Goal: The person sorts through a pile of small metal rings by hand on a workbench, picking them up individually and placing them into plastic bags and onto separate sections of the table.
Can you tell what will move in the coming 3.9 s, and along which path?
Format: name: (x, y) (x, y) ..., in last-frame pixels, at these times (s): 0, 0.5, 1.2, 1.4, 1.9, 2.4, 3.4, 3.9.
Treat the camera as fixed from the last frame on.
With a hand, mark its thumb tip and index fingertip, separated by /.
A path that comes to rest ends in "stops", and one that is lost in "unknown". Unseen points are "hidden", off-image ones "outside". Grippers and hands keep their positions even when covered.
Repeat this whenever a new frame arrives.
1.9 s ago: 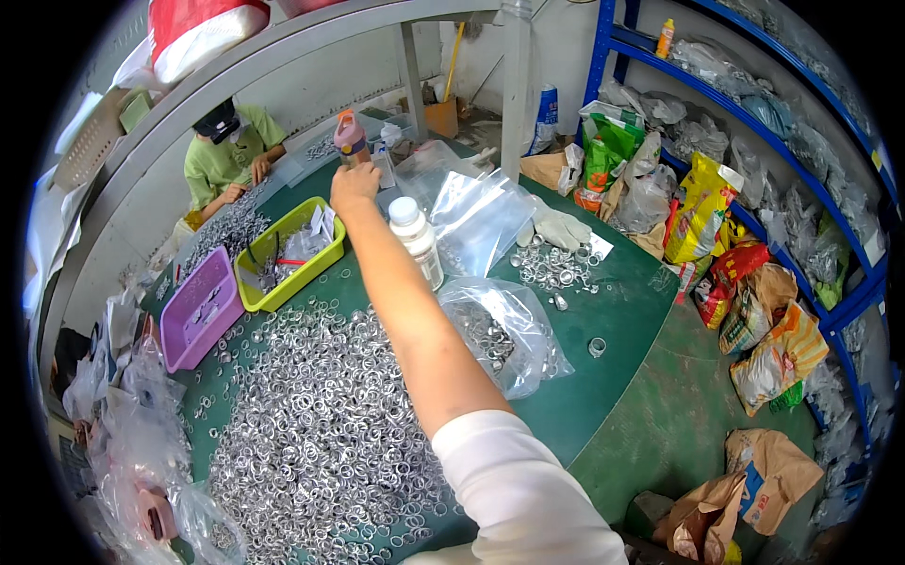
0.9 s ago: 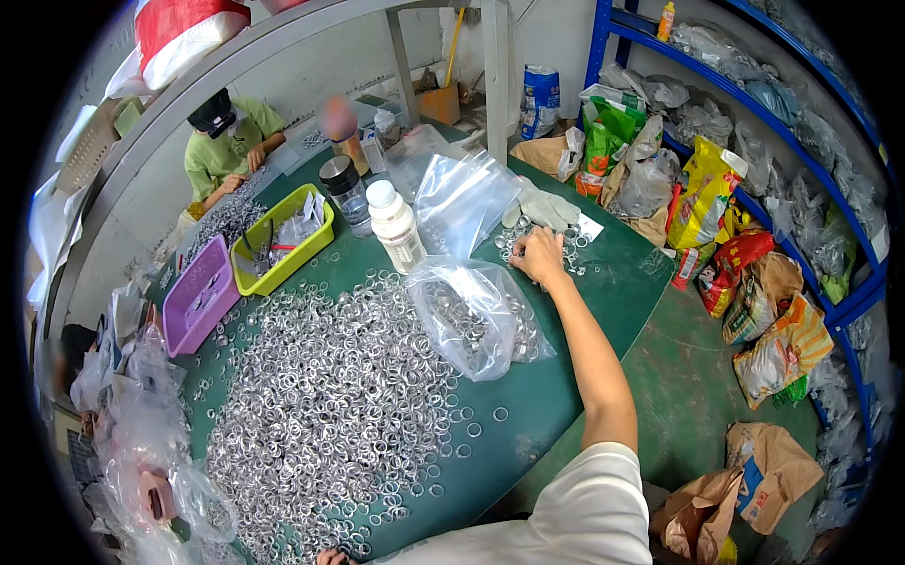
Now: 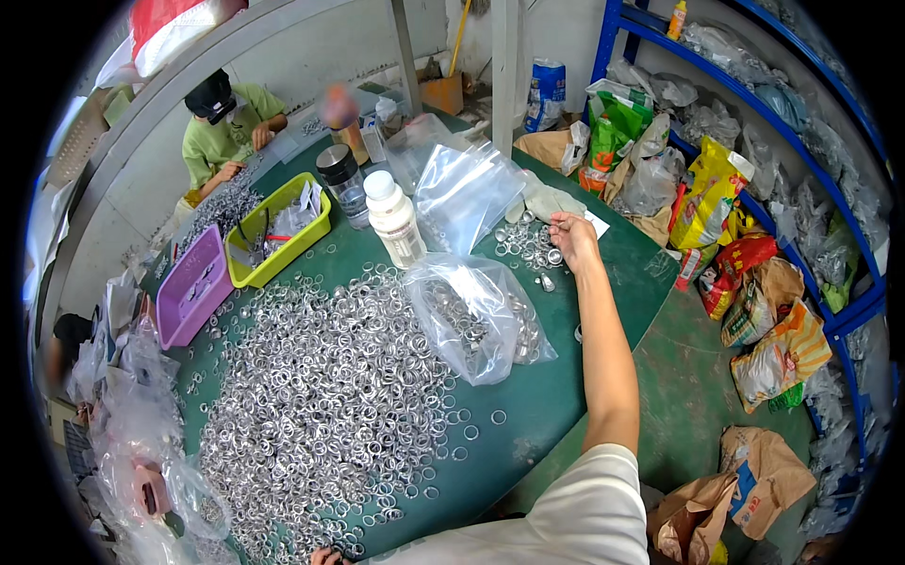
small silver metal ring: hidden hidden (562, 223) (577, 222) (609, 250) (594, 258) hidden hidden
left hand: (332, 554)/(324, 549) (335, 557)/(326, 551) (343, 559)/(335, 557) (346, 557)/(338, 557) (342, 551)/(336, 553) (341, 554)/(336, 555) (346, 554)/(341, 555) (348, 557)/(344, 559)
right hand: (557, 216)/(549, 214) (533, 230)/(536, 227) (559, 230)/(562, 225) (573, 223)/(574, 220) (612, 250)/(609, 252) (599, 254)/(600, 255) (558, 272)/(560, 256) (581, 265)/(582, 261)

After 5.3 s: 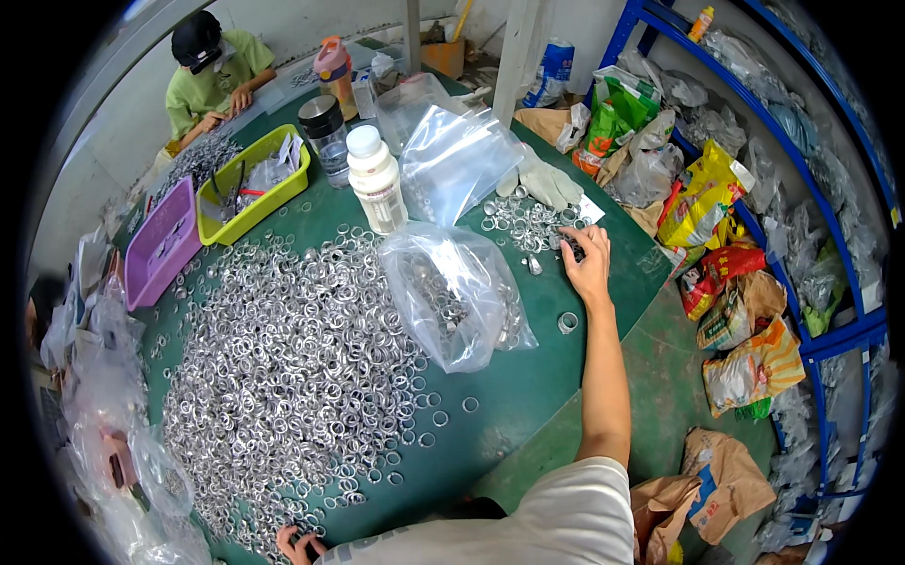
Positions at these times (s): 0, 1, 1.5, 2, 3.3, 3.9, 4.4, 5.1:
left hand: (304, 535)/(304, 537) (312, 533)/(304, 525) (316, 526)/(306, 521) (320, 527)/(308, 521) (315, 517)/(305, 502) (318, 511)/(306, 498) (337, 531)/(333, 522) (335, 534)/(335, 525)
right hand: (563, 245)/(563, 231) (618, 237)/(627, 226) (591, 300)/(598, 267) (480, 426)/(461, 427) (337, 455)/(329, 437) (481, 372)/(479, 358) (606, 228)/(613, 218) (591, 209)/(591, 205)

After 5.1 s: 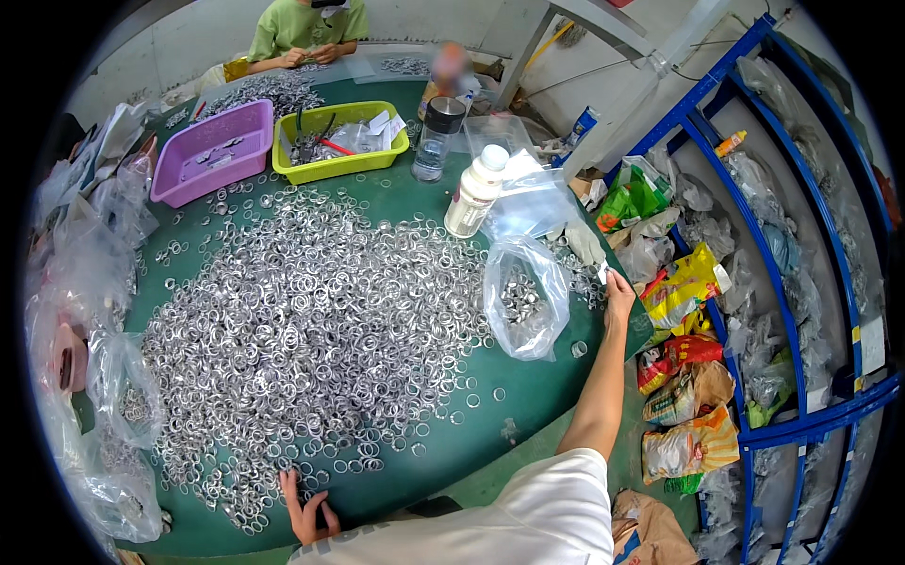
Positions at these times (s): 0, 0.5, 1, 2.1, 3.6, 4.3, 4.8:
left hand: (317, 505)/(322, 495) (322, 505)/(328, 495) (333, 500)/(339, 490) (319, 474)/(312, 459) (323, 461)/(318, 448) (345, 459)/(340, 447) (331, 441)/(319, 431)
right hand: (607, 273)/(606, 269) (599, 275)/(600, 269) (493, 386)/(492, 377) (383, 461)/(376, 449) (389, 434)/(386, 421) (365, 445)/(368, 437) (374, 424)/(369, 424)

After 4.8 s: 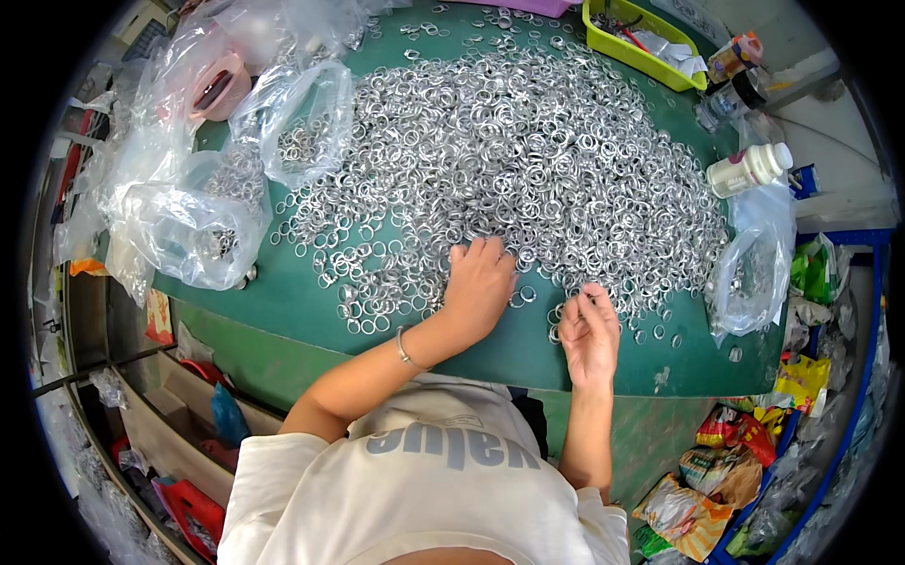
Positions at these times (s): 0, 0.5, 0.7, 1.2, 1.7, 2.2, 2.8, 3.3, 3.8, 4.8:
left hand: (513, 285)/(511, 269) (457, 322)/(474, 322) (455, 312)/(456, 301) (405, 294)/(409, 276) (417, 300)/(414, 284) (410, 320)/(415, 298) (387, 312)/(379, 286) (357, 292)/(349, 275) (422, 318)/(410, 289) (419, 286)/(429, 267)
right hand: (578, 295)/(574, 292) (535, 300)/(541, 292) (498, 297)/(503, 284) (496, 297)/(495, 275) (503, 302)/(507, 298) (442, 315)/(443, 304) (428, 302)/(426, 291) (420, 298)/(426, 281) (450, 288)/(446, 304) (449, 289)/(451, 278)

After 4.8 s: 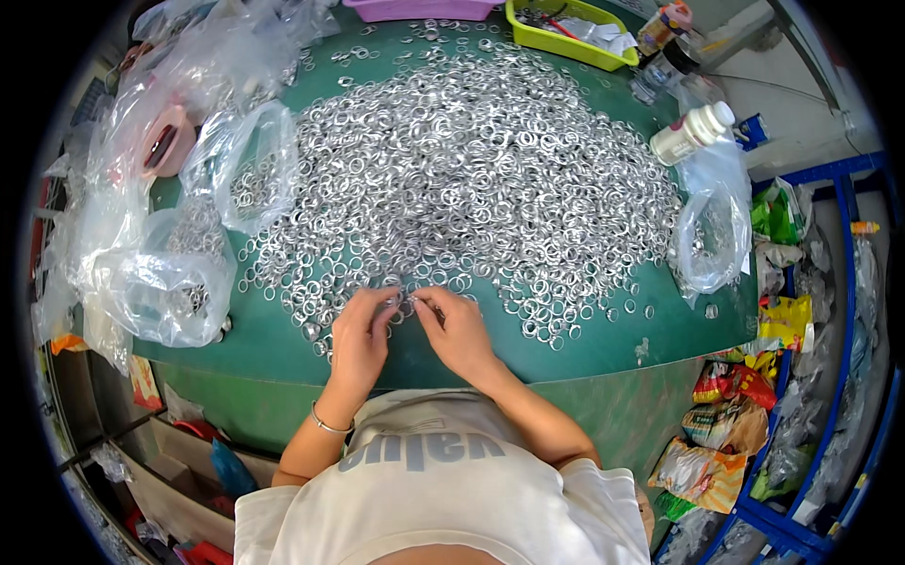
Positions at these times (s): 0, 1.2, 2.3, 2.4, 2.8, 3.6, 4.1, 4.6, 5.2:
interlocked silver metal rings: (407, 298) (442, 309) (444, 321) (448, 323) (443, 316) (461, 300) (563, 303) (687, 307) (696, 317)
left hand: (388, 308)/(394, 288) (427, 311)/(438, 306) (435, 330)/(442, 317) (434, 330)/(441, 315) (433, 325)/(435, 314) (429, 315)/(430, 320) (448, 323)/(456, 309) (422, 315)/(430, 300) (439, 320)/(440, 297)
right hand: (417, 306)/(417, 295) (449, 302)/(446, 310) (452, 320)/(462, 327) (453, 322)/(461, 334) (456, 312)/(460, 319) (466, 304)/(466, 292) (575, 305)/(571, 304) (678, 303)/(671, 309) (563, 307)/(570, 297)

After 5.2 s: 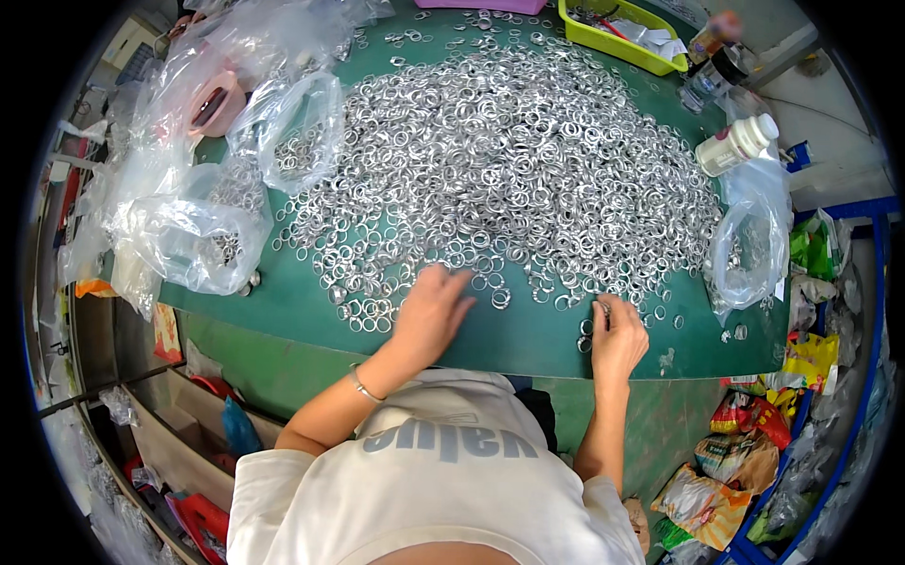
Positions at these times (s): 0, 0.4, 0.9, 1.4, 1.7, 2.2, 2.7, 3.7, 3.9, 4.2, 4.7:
left hand: (467, 300)/(471, 277) (440, 277)/(446, 266) (473, 303)/(475, 272) (473, 308)/(478, 279) (468, 306)/(477, 281) (403, 300)/(413, 278) (372, 277)/(376, 265) (400, 298)/(402, 275) (364, 278)/(358, 253) (381, 304)/(383, 281) (345, 295)/(320, 271)
right hand: (593, 305)/(601, 295) (570, 291)/(571, 279) (511, 314)/(511, 288) (507, 308)/(503, 285) (506, 293)/(499, 271) (492, 284)/(489, 259) (462, 285)/(456, 266) (433, 264)/(428, 245) (447, 265)/(440, 244) (446, 263)/(442, 250) (424, 269)/(417, 246)

